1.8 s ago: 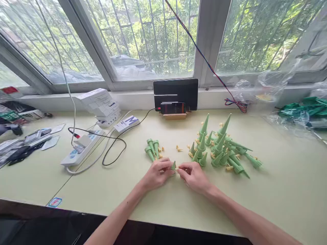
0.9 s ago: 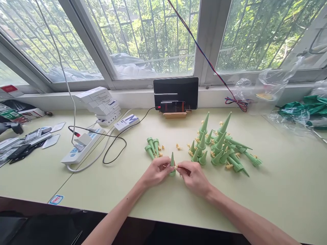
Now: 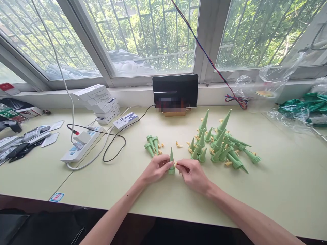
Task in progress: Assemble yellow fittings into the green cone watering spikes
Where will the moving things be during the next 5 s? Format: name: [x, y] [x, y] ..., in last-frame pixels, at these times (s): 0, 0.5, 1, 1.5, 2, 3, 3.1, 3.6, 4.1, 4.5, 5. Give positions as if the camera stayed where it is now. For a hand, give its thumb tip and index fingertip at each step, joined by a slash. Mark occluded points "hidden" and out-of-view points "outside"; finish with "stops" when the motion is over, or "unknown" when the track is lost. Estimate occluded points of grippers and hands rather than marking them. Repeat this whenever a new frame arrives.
left hand: [173, 163]/[172, 168] [174, 164]/[171, 170] [174, 163]/[171, 169] [174, 162]/[166, 168] [174, 163]/[165, 168] [173, 159]/[170, 164] [173, 158]/[170, 164] [169, 154]/[166, 161] [166, 151]/[164, 156] [179, 144]/[180, 146] [178, 147]/[179, 150]
right hand: [178, 165]/[181, 175] [177, 166]/[182, 175] [178, 166]/[184, 176] [178, 166]/[183, 176] [178, 166]/[185, 176] [179, 163]/[179, 168] [179, 162]/[178, 167] [182, 159]/[184, 166] stops

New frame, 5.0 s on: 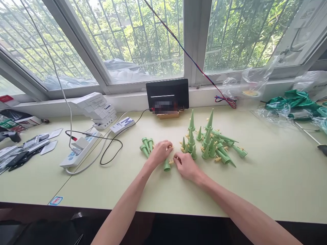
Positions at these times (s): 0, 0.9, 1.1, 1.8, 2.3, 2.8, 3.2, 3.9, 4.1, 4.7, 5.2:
green cone watering spike: [167, 165] [167, 165] [167, 165] [167, 165] [167, 165] [167, 165] [167, 166] [168, 165] [167, 164] [162, 155] [163, 156]
yellow valve fitting: [171, 162] [171, 162] [171, 162] [171, 162] [171, 162] [171, 162] [171, 164] [170, 160] [170, 160] [166, 156] [167, 157]
small yellow screw fitting: [172, 148] [166, 150] [167, 152] [169, 156] stops
left hand: [172, 147]/[173, 150] [165, 151]/[166, 150] [168, 153]/[168, 153] [170, 156]/[169, 159] [171, 156]/[168, 162] [166, 150]/[165, 154] [169, 157]/[168, 159] [170, 158]/[169, 161] [169, 157]/[169, 159] [165, 150]/[166, 151] [165, 150]/[168, 151]
right hand: [175, 159]/[176, 164] [174, 157]/[173, 163] [174, 156]/[172, 159] [171, 158]/[170, 160] [171, 158]/[171, 160] [173, 158]/[172, 158] stops

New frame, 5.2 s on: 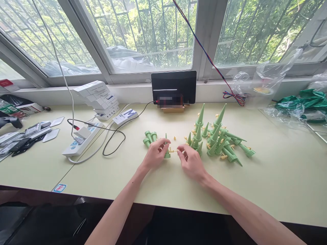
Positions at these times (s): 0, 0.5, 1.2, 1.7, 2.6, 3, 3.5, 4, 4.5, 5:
right hand: [179, 152]/[177, 153] [177, 153]/[176, 153] [177, 154]/[175, 155] [176, 154]/[175, 155] [176, 153]/[175, 156] [176, 153]/[175, 157] [177, 151]/[180, 162] [175, 154]/[175, 156] [176, 151]/[177, 161] [175, 154]/[175, 158]

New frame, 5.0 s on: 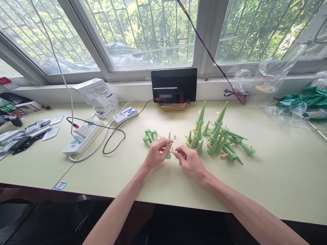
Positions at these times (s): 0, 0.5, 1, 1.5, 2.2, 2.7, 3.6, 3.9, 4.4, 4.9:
right hand: [175, 153]/[176, 156] [174, 152]/[174, 153] [176, 151]/[178, 162] [174, 153]/[174, 152] [176, 150]/[177, 159] [176, 152]/[178, 160] [176, 153]/[179, 160] [176, 152]/[179, 161] [175, 153]/[175, 155] [176, 153]/[176, 155]

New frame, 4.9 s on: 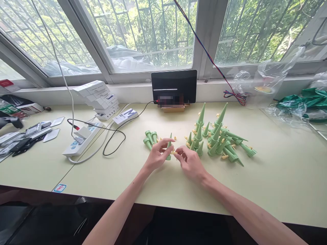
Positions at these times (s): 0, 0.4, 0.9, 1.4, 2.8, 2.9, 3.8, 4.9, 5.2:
left hand: [173, 147]/[175, 142] [174, 148]/[177, 146] [175, 148]/[177, 148] [174, 148]/[177, 147] [175, 148]/[177, 146] [175, 148]/[177, 147] [175, 149]/[178, 148] [175, 148]/[178, 146] [175, 148]/[178, 145]
right hand: [176, 154]/[176, 156] [176, 154]/[178, 161] [176, 152]/[179, 164] [175, 155]/[176, 158] [174, 155]/[175, 158] [175, 155]/[176, 159] [175, 153]/[177, 162] stops

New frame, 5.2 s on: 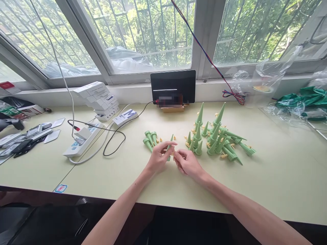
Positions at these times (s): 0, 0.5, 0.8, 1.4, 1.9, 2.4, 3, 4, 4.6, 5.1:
green cone watering spike: [170, 148] [170, 148] [170, 148] [170, 147] [170, 148] [170, 148] [170, 148] [172, 118] [191, 124] [193, 126]
left hand: [174, 148]/[177, 145] [173, 147]/[175, 139] [172, 147]/[175, 140] [173, 146]/[175, 139] [172, 146]/[175, 138] [171, 146]/[175, 139] [172, 145]/[174, 139] [177, 113]/[175, 113] [197, 119]/[192, 121] [198, 121]/[195, 123]

